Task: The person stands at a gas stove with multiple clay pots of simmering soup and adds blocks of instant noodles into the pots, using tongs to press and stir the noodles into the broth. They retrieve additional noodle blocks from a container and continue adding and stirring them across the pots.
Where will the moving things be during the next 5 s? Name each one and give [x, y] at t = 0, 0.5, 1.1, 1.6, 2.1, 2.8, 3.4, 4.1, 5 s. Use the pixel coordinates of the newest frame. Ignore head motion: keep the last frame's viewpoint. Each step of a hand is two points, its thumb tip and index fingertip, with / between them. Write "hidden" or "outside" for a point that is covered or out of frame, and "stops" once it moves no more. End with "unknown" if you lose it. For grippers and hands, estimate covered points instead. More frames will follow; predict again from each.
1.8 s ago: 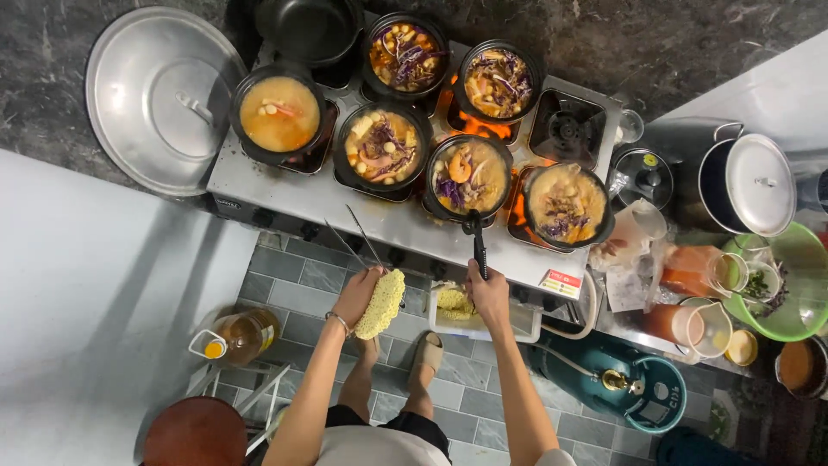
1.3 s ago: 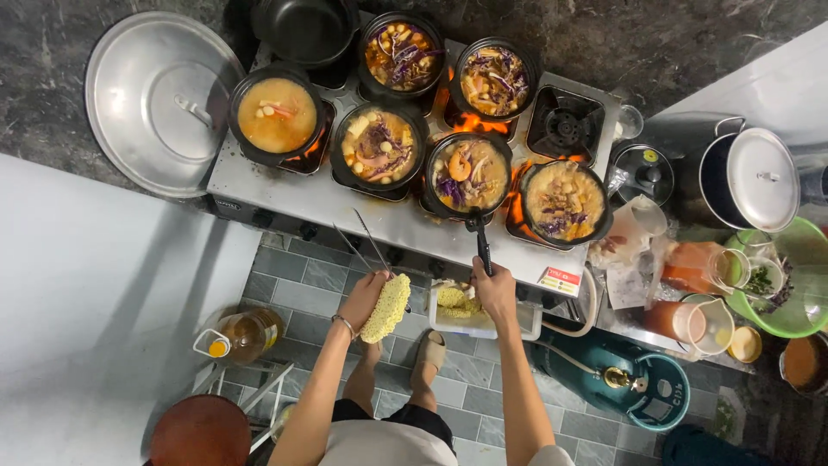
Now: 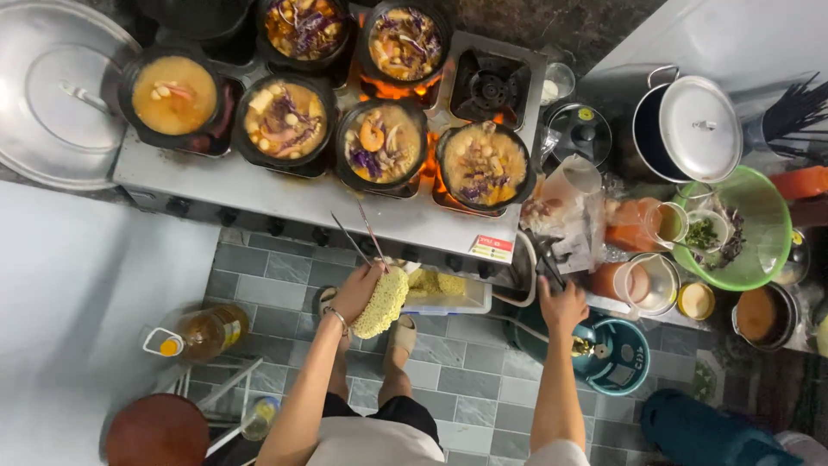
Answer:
metal tongs: [362, 239] [386, 247] [388, 248] [387, 251] [390, 250] [392, 249] [391, 245] [429, 178] [422, 176]
round instant noodle block: [382, 303] [407, 311] [412, 312] [412, 314] [415, 315] [416, 313] [414, 312] [359, 269] [339, 189]
left hand: [379, 263]/[387, 273] [403, 274]/[414, 283] [408, 277]/[417, 284] [408, 279]/[417, 287] [410, 280]/[418, 287] [413, 278]/[420, 286] [411, 275]/[420, 282] [347, 220]/[350, 232] [298, 158]/[329, 162]
right hand: [542, 280]/[566, 283] [447, 262]/[458, 263] [452, 261]/[455, 257] [453, 256]/[461, 262] [453, 256]/[461, 262] [453, 256]/[461, 262] [455, 264]/[459, 268] [419, 216]/[426, 209] [419, 203]/[420, 207]

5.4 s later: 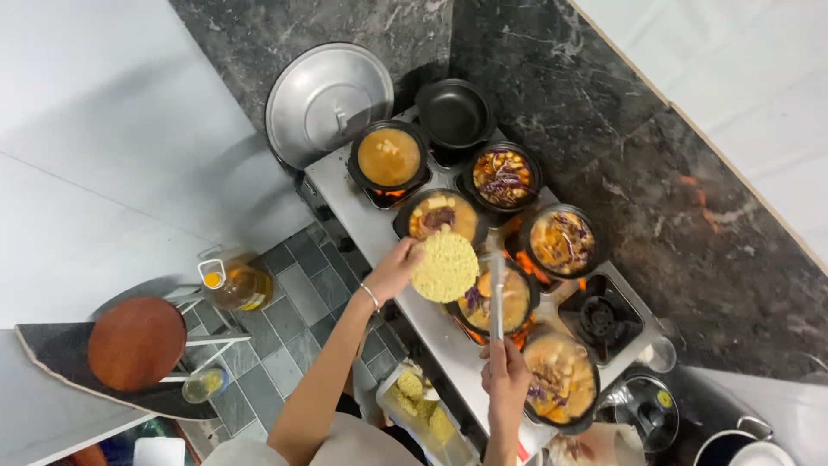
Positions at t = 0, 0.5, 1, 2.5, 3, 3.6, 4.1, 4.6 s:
metal tongs: [497, 308] [410, 209] [390, 146] [382, 171] [384, 171] [403, 172] [368, 159] [392, 142]
round instant noodle block: [444, 267] [403, 190] [392, 142] [397, 166] [394, 168] [389, 168] [370, 172] [388, 170]
left hand: [424, 251]/[423, 254] [368, 153]/[367, 149] [295, 124]/[300, 122] [289, 122]/[300, 122] [286, 120]/[295, 119] [264, 120]/[270, 118] [264, 121]/[272, 119] [277, 121]/[285, 119]
right hand: [507, 344]/[492, 355] [425, 239]/[422, 255] [399, 165]/[408, 161] [382, 185]/[392, 194] [389, 184]/[395, 196] [377, 174]/[390, 177] [368, 171]/[381, 178] [394, 153]/[405, 165]

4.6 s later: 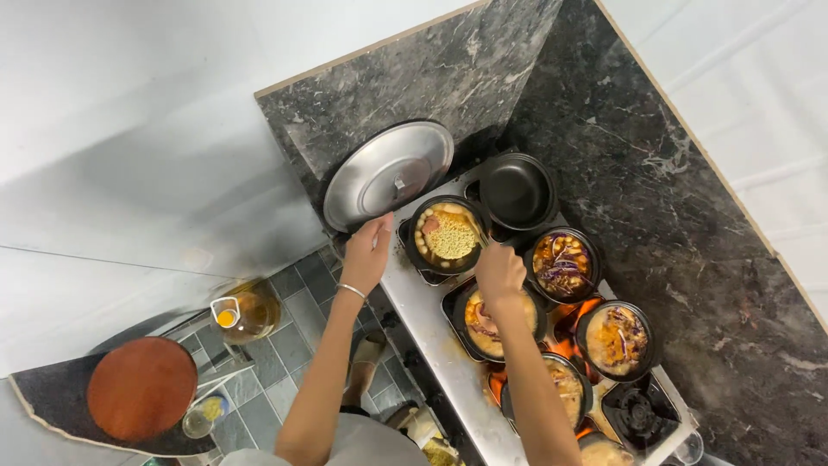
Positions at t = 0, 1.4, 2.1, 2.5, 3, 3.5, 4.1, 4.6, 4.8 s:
metal tongs: [483, 236] [497, 285] outside outside [465, 459] [413, 429] [439, 441] [442, 450] [438, 444]
black stove knob: hidden hidden [442, 335] [442, 335] [442, 335] [442, 335] [442, 335] [447, 372] [444, 359]
left hand: [388, 225]/[390, 216] [438, 273]/[444, 266] [473, 432]/[475, 426] [433, 366]/[422, 363] [414, 339]/[399, 329] [403, 302]/[394, 299] [402, 375]/[401, 374] [442, 385]/[431, 382] [438, 374]/[429, 375]
right hand: [485, 250]/[492, 261] [496, 309]/[505, 317] outside outside outside [396, 462]/[407, 452] [413, 462]/[411, 457] outside outside/[418, 465]

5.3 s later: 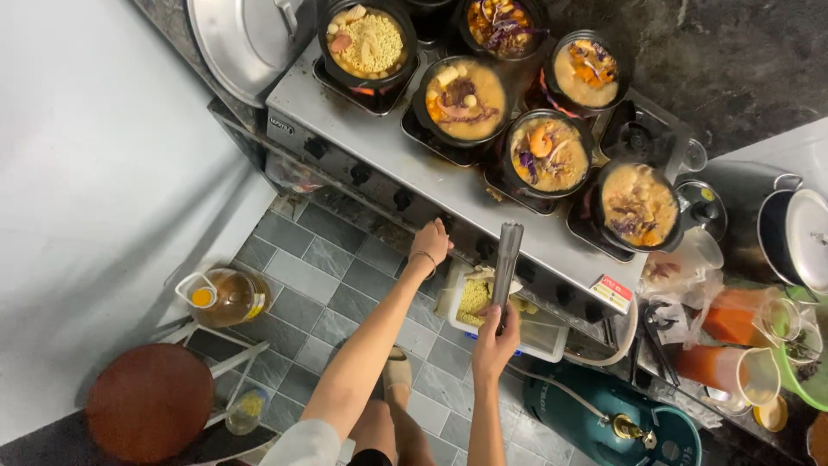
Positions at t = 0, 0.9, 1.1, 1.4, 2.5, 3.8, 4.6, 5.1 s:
metal tongs: [505, 269] [518, 279] [520, 279] [518, 279] [524, 286] [561, 314] [682, 279] [621, 125]
round instant noodle block: hidden hidden hidden hidden hidden [538, 308] [668, 204] [626, 85]
left hand: [443, 219]/[442, 236] [445, 219]/[442, 232] [445, 219]/[443, 233] [440, 224]/[440, 235] [527, 322]/[515, 331] [514, 321]/[498, 332] [558, 244]/[531, 265] [535, 116]/[505, 143]
right hand: [495, 307]/[495, 299] [511, 317]/[505, 308] [512, 317]/[504, 311] [510, 318]/[502, 316] [532, 330]/[505, 335] [560, 327]/[563, 328] [701, 323]/[704, 316] [616, 143]/[619, 153]

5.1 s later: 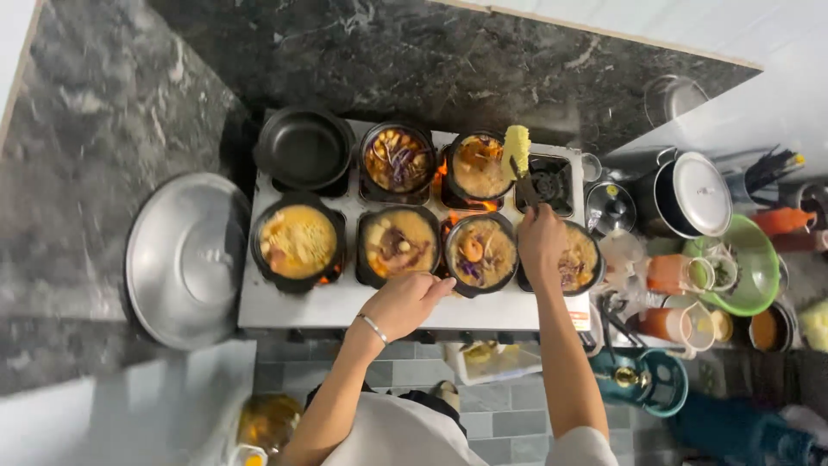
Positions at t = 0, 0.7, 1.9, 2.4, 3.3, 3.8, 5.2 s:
metal tongs: [527, 188] [494, 181] [513, 187] [510, 185] [521, 164] [518, 153] [509, 144]
round instant noodle block: [516, 151] [492, 157] [486, 171] [491, 172] [495, 178] [491, 176] [487, 176]
left hand: [451, 280]/[434, 301] [407, 259]/[405, 280] [510, 309]/[487, 348] [542, 314]/[524, 352] [561, 306]/[546, 341] [549, 307]/[534, 341] [531, 303]/[520, 332]
right hand: [530, 209]/[535, 213] [505, 191]/[516, 205] [534, 189]/[549, 195] [521, 190]/[534, 189] [534, 165]/[538, 165] [531, 158]/[547, 161] [526, 152]/[537, 153]

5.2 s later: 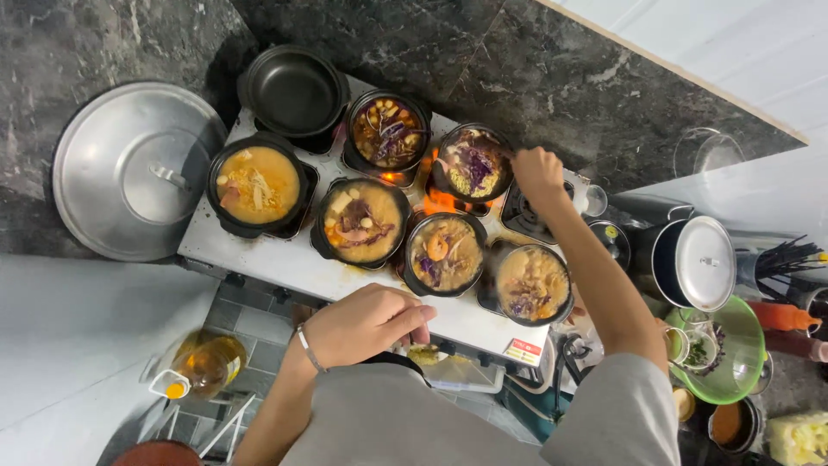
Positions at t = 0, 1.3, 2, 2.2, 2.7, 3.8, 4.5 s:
metal tongs: [502, 153] [511, 159] [480, 160] [485, 157] [500, 156] [508, 165] [471, 160]
left hand: [432, 312]/[419, 340] [386, 280]/[385, 303] [269, 263]/[280, 252] [259, 266]/[273, 255] [215, 305]/[229, 285] [318, 328]/[315, 311] [329, 325]/[324, 309]
right hand: [517, 165]/[528, 170] [528, 172]/[544, 177] [492, 177]/[490, 182] [492, 173]/[493, 176] [515, 175]/[534, 176] [524, 174]/[537, 169] [476, 176]/[482, 177]

